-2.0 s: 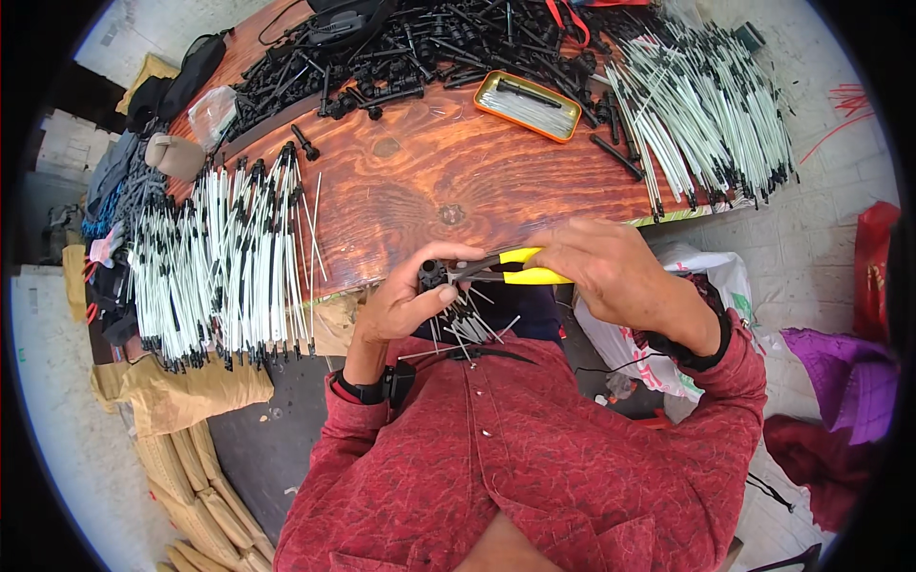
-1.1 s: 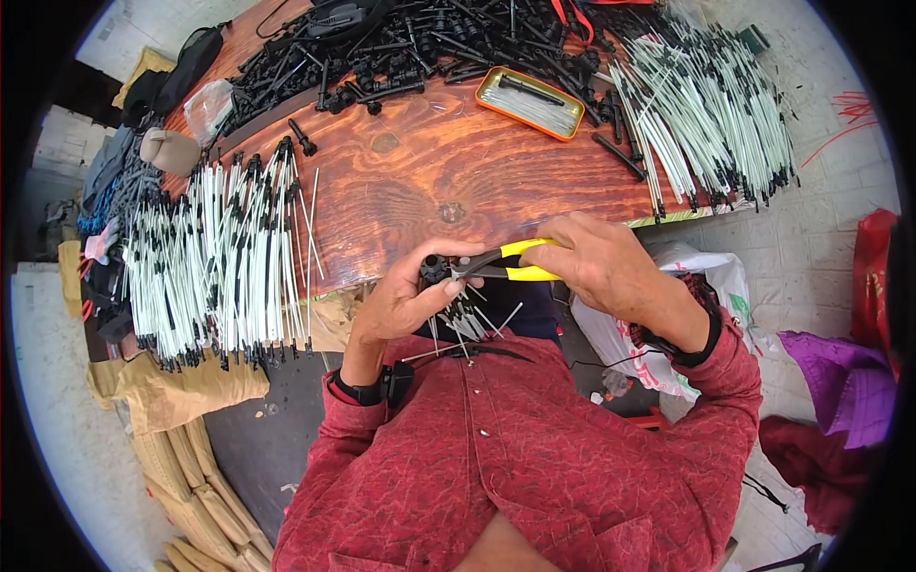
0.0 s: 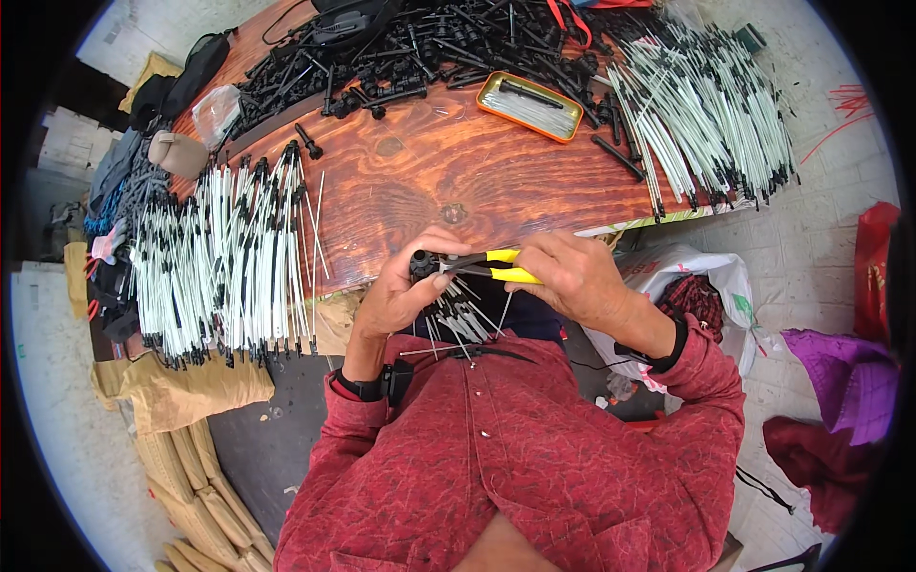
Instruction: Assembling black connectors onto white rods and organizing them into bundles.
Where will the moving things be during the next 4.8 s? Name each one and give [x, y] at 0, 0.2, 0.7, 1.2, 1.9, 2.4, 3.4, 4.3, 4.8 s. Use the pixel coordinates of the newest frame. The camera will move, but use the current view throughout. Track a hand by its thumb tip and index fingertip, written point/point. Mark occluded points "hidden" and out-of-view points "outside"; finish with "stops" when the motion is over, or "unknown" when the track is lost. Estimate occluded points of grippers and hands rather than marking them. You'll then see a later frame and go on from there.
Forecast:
yellow-handled cutting pliers: [498, 265] [498, 263] [497, 264] [512, 277] [514, 284] [517, 267] [524, 267] [499, 271] [480, 278]
left hand: [449, 280]/[465, 253] [450, 279]/[466, 252] [448, 281]/[466, 252] [453, 292]/[463, 222] [448, 301]/[470, 250] [454, 300]/[474, 255] [463, 298]/[477, 253] [460, 305]/[463, 248] [441, 303]/[437, 227]
right hand: [511, 291]/[526, 265] [511, 290]/[526, 264] [509, 284]/[525, 260] [523, 291]/[534, 300] [523, 297]/[533, 310] [534, 291]/[545, 271] [544, 295]/[553, 269] [516, 291]/[532, 274] [496, 301]/[515, 287]

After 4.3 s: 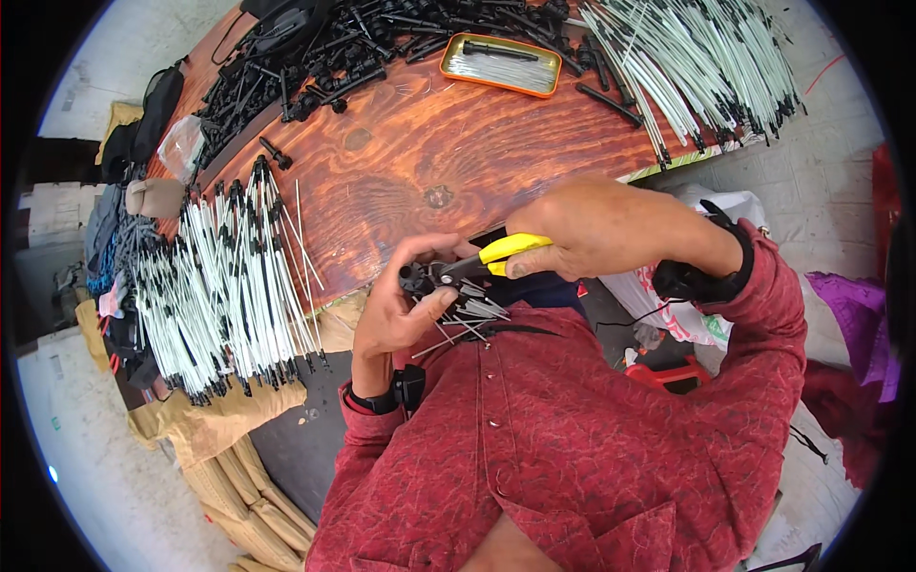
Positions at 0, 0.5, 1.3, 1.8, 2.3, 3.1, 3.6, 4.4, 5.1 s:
yellow-handled cutting pliers: [494, 256] [475, 265] [469, 272] [470, 264] [462, 261] [514, 146] stops
bundle of white rods with black tips: [457, 302] [446, 302] [444, 300] [446, 299] [444, 297] [382, 322] [545, 334] [490, 317] [487, 335]
left hand: [461, 295]/[454, 233] [440, 296]/[422, 216] [438, 288]/[405, 208] [441, 289]/[409, 208] [441, 278]/[413, 212] [230, 335]/[193, 303] [395, 259]/[400, 248] [466, 319]/[461, 242] [487, 329]/[484, 326]
right hand: [516, 275]/[533, 250] [497, 288]/[517, 266] [489, 290]/[508, 272] [492, 282]/[504, 262] [477, 281]/[501, 257] [560, 206]/[566, 193] [566, 344]/[553, 249] [507, 333]/[513, 306] [510, 327]/[498, 301]

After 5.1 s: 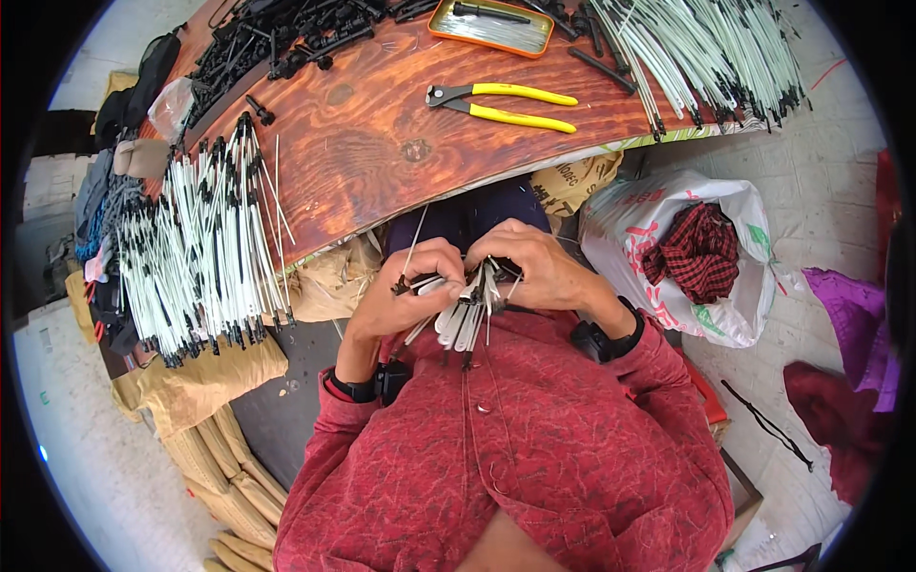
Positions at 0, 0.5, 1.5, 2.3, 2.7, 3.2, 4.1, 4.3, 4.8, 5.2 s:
bundle of white rods with black tips: [461, 300] [463, 302] [476, 286] [502, 294] [521, 290] [525, 281] [524, 267] [525, 264] [540, 256] [561, 264]
black plastic tube connector: [603, 70] [603, 70] [603, 70] [603, 70] [603, 70] [603, 70] [603, 70] [603, 70] [603, 70] [614, 88]
left hand: [460, 293]/[457, 290] [460, 289]/[455, 286] [469, 282]/[469, 272] [501, 300]/[498, 285] [512, 293]/[507, 283] [518, 284]/[511, 278] [518, 267]/[506, 252] [518, 263]/[504, 251] [425, 229]/[442, 208] [610, 94]/[634, 83]
right hand: [486, 294]/[475, 265] [495, 324]/[470, 286] [496, 296]/[488, 279] [512, 289]/[515, 272] [528, 298]/[532, 275] [530, 288]/[529, 274] [529, 269]/[523, 259] [530, 263]/[513, 248] [543, 259]/[527, 250] [560, 266]/[555, 260]

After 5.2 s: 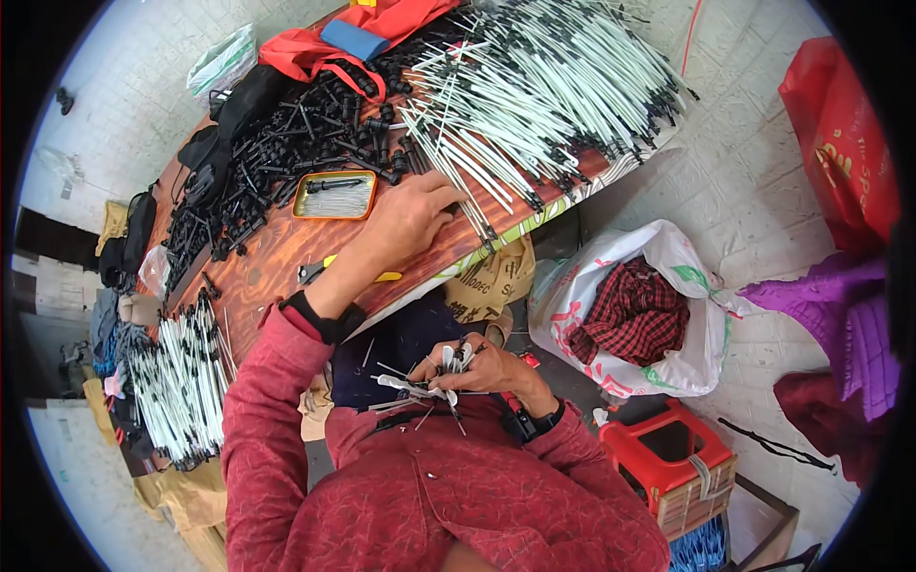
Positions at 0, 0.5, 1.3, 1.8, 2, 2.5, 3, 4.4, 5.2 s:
bundle of white rods with black tips: [435, 385] [431, 396] [396, 415] [386, 419] stops
black plastic tube connector: [449, 209] [377, 351] [387, 384] [381, 396] [364, 384] [348, 397] [357, 370] [380, 393] [380, 400]
left hand: [445, 217]/[463, 196] [370, 360]/[374, 325] [384, 395]/[385, 371] [375, 404]/[378, 387] [358, 387]/[378, 372] [367, 415]/[363, 413] [362, 379]/[382, 361] [379, 406]/[379, 385] [376, 404]/[378, 390]
right hand: [433, 386]/[431, 382] [434, 397]/[425, 390] [400, 421]/[398, 410] [395, 420]/[397, 405] [392, 418]/[391, 404] [389, 422]/[391, 407] [388, 419]/[387, 408] [389, 414]/[395, 401] [388, 414]/[399, 398]

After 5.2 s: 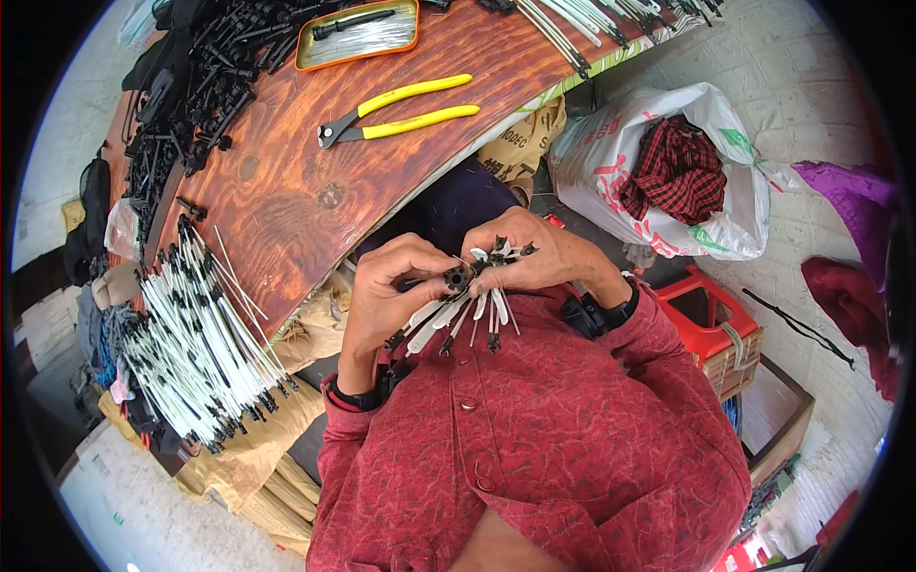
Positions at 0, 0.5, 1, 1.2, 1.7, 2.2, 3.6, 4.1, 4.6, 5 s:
bundle of white rods with black tips: [465, 295] [463, 295] [470, 294] [471, 293] [480, 293] [478, 290] [481, 311] [479, 311] [476, 317] [479, 321]
black plastic tube connector: [455, 280] [454, 281] [462, 287] [461, 284] [468, 278] [465, 276] [475, 300] [474, 301] [472, 309] [480, 314]
left hand: [449, 286]/[454, 266] [436, 287]/[452, 266] [446, 306]/[459, 275] [450, 302]/[458, 271] [454, 320]/[467, 272] [459, 295]/[468, 264] [466, 309]/[474, 286] [460, 307]/[472, 289] [462, 309]/[473, 293] [472, 303]/[457, 254]
right hand: [473, 296]/[478, 273] [472, 298]/[475, 268] [475, 305]/[465, 259] [475, 301]/[467, 260] [482, 294]/[476, 265] [481, 289]/[477, 262] [494, 317]/[481, 279] [491, 310]/[479, 281] [489, 312]/[484, 283] [490, 314]/[479, 290]

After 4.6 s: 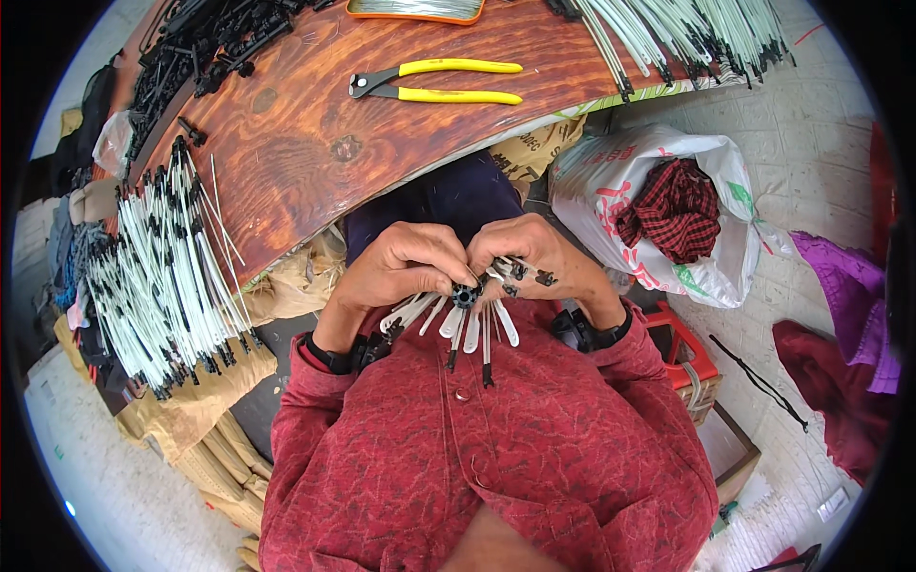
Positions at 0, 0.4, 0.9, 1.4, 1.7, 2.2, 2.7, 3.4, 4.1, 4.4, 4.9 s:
bundle of white rods with black tips: [467, 305] [469, 310] [400, 263] [401, 259] [415, 252] [426, 256] [425, 249] [424, 249] [434, 259] [447, 281] [454, 282]
black plastic tube connector: [464, 296] [472, 303] [396, 258] [403, 253] [417, 247] [419, 249] [421, 237] [419, 240] [430, 249] [449, 271] [458, 271]
left hand: [454, 293]/[469, 280] [466, 290]/[461, 238] [379, 241]/[371, 220] [391, 286]/[387, 227] [422, 272]/[413, 237] [427, 267]/[418, 233] [429, 254]/[419, 227] [430, 258]/[417, 229] [435, 272]/[432, 234] [450, 288]/[452, 256] [458, 290]/[449, 248]
right hand: [479, 303]/[480, 273] [482, 304]/[476, 279] [410, 269]/[407, 239] [416, 257]/[419, 232] [432, 254]/[435, 228] [449, 256]/[440, 228] [448, 244]/[450, 232] [438, 247]/[440, 231] [467, 285]/[455, 239] [499, 250]/[476, 254] [473, 262]/[466, 256]

